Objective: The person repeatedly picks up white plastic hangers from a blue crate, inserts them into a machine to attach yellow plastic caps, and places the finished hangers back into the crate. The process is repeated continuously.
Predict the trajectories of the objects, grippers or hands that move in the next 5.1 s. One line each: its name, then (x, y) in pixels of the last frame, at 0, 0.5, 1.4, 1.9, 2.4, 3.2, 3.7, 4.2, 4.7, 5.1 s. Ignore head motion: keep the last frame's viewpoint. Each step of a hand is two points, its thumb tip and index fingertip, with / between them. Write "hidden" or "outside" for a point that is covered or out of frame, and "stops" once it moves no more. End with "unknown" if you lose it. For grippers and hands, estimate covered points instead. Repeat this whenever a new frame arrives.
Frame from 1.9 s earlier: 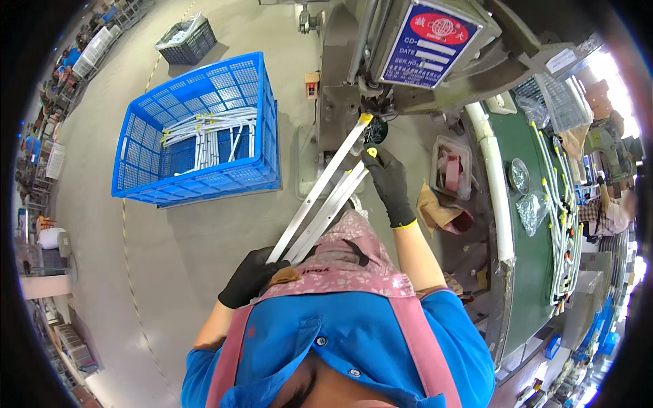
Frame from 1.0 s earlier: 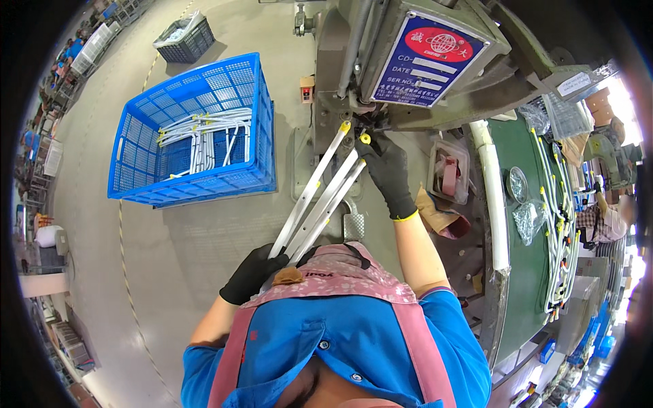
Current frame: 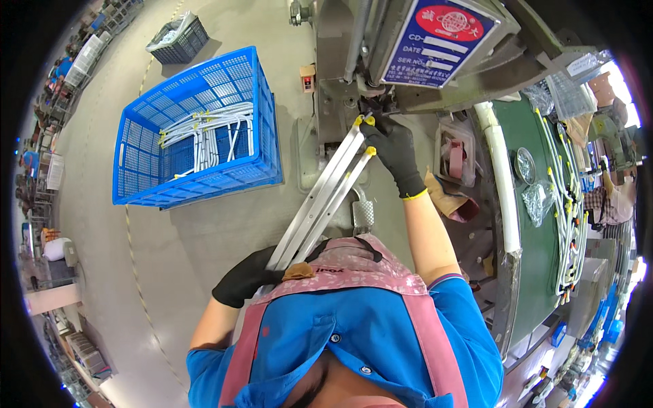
bundle of white U-shaped tubes with yellow caps: (318, 207) (308, 217) (315, 214) (313, 213) (302, 214) (304, 219) (300, 216) (301, 203) (268, 229) (312, 305)
left hand: (288, 275)/(293, 252) (278, 277)/(287, 259) (285, 282)/(293, 266) (285, 278)/(288, 265) (285, 268)/(287, 259) (280, 272)/(283, 264) (279, 271)/(285, 264) (272, 267)/(271, 256) (291, 275)/(280, 264) (327, 318)/(308, 306)
right hand: (365, 129)/(369, 120) (376, 152)/(382, 144) (375, 160)/(380, 167) (378, 141)/(380, 138) (365, 121)/(373, 110) (365, 122)/(369, 111) (368, 152)/(367, 146) (365, 190)/(364, 184) (374, 197)/(370, 195) (387, 246)/(379, 244)

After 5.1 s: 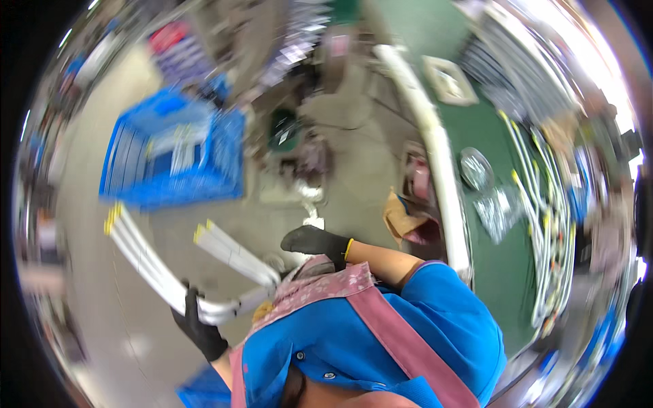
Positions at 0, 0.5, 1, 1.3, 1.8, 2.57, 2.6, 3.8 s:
bundle of white U-shaped tubes with yellow caps: (184, 280) (148, 367) outside outside outside (245, 404) (239, 404) hidden
left hand: (191, 294)/(185, 283) (180, 382)/(163, 365) outside outside outside (246, 375)/(247, 375) (237, 374)/(239, 374) (154, 176)/(155, 174)
right hand: (290, 252)/(284, 250) (246, 344)/(238, 349) outside outside outside (203, 330)/(202, 324) (201, 322)/(201, 317) (206, 137)/(223, 129)

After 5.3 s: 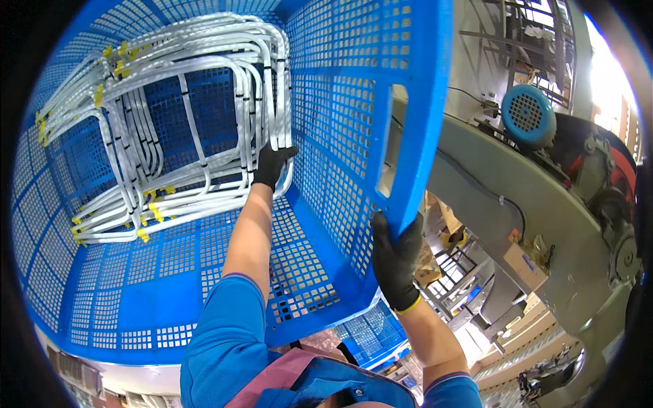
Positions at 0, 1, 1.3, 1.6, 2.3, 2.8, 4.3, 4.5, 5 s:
bundle of white U-shaped tubes with yellow caps: (260, 117) hidden outside outside (407, 391) (474, 339) (452, 381) (451, 380) (439, 369)
right hand: (377, 219)/(397, 207) (393, 335)/(372, 323) outside (447, 394)/outside (473, 379)/(460, 388) (443, 375)/(432, 375) (513, 347)/(517, 337) (512, 342)/(516, 333) (503, 320)/(509, 305)

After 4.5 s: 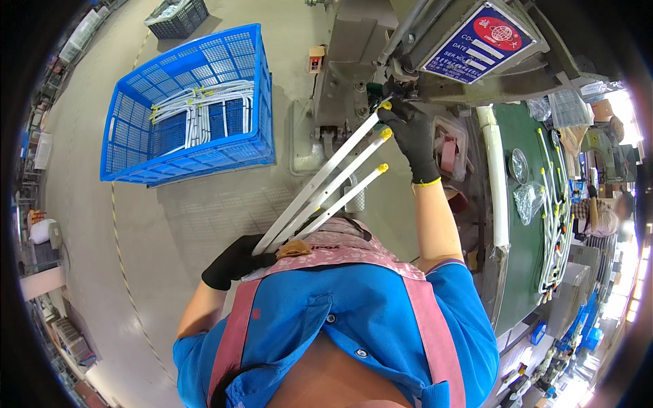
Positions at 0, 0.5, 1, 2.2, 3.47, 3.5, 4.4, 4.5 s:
bundle of white U-shaped tubes with yellow caps: (321, 196) (317, 200) (317, 192) (313, 190) (310, 181) (310, 179) (304, 177) (305, 179)
left hand: (276, 260)/(278, 245) (274, 257)/(278, 240) (275, 253)/(279, 238) (273, 254)/(276, 242) (267, 255)/(271, 239) (268, 254)/(271, 238) (269, 247)/(274, 236) (268, 248)/(273, 235)
right hand: (383, 113)/(385, 106) (385, 127)/(391, 119) (384, 129)/(381, 124) (381, 110)/(383, 103) (382, 118)/(383, 110) (384, 115)/(385, 106) (376, 110)/(381, 101) (376, 110)/(380, 102)

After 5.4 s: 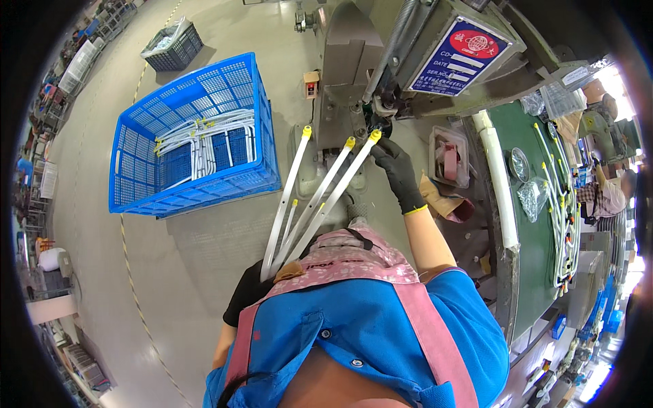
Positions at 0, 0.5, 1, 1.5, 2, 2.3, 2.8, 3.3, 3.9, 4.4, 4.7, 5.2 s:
bundle of white U-shaped tubes with yellow caps: (306, 212) (288, 208) (299, 172) (407, 175) (381, 191) (368, 206) (374, 184) (341, 200) (331, 208) (328, 208) (329, 206) (330, 212)
left hand: (278, 278)/(278, 263) (272, 279)/(271, 267) (304, 196)/(293, 153) (319, 179)/(318, 103) (243, 250)/(262, 192) (301, 275)/(320, 251) (348, 238)/(354, 227) (306, 263)/(315, 239) (288, 274)/(291, 260) stops
right hand: (374, 149)/(373, 139) (360, 191)/(354, 187) (371, 252)/(354, 249) (403, 204)/(376, 207) (472, 163)/(438, 149) (423, 155)/(396, 148) (326, 246)/(319, 253) (381, 198)/(370, 188) (380, 133)/(381, 125) (376, 133)/(377, 128) stops

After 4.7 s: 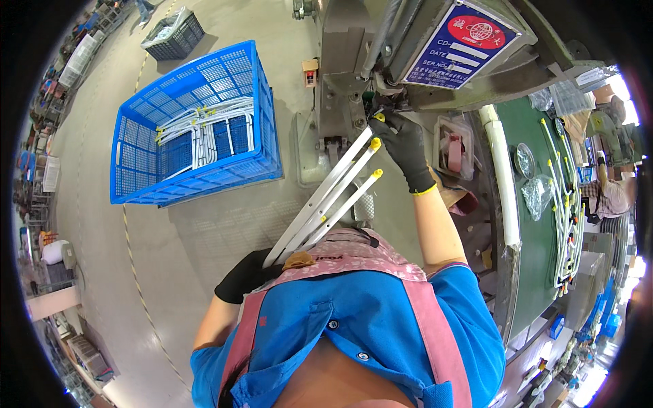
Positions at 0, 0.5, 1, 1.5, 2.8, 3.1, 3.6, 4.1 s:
bundle of white U-shaped tubes with yellow caps: (324, 199) (326, 205) (321, 208) (320, 205) (317, 201) (319, 203) stops
left hand: (283, 268)/(284, 257) (279, 268)/(284, 254) (282, 266)/(285, 258) (284, 257)/(288, 266) (286, 263)/(288, 255) (289, 268)/(291, 259) (294, 274)/(296, 267) (288, 271)/(291, 265)
right hand: (376, 125)/(376, 118) (373, 122)/(375, 117) (369, 130)/(373, 119) (371, 138)/(371, 134) (369, 120)/(372, 114) (368, 122)/(369, 116) (369, 135)/(371, 131) (374, 153)/(369, 149)

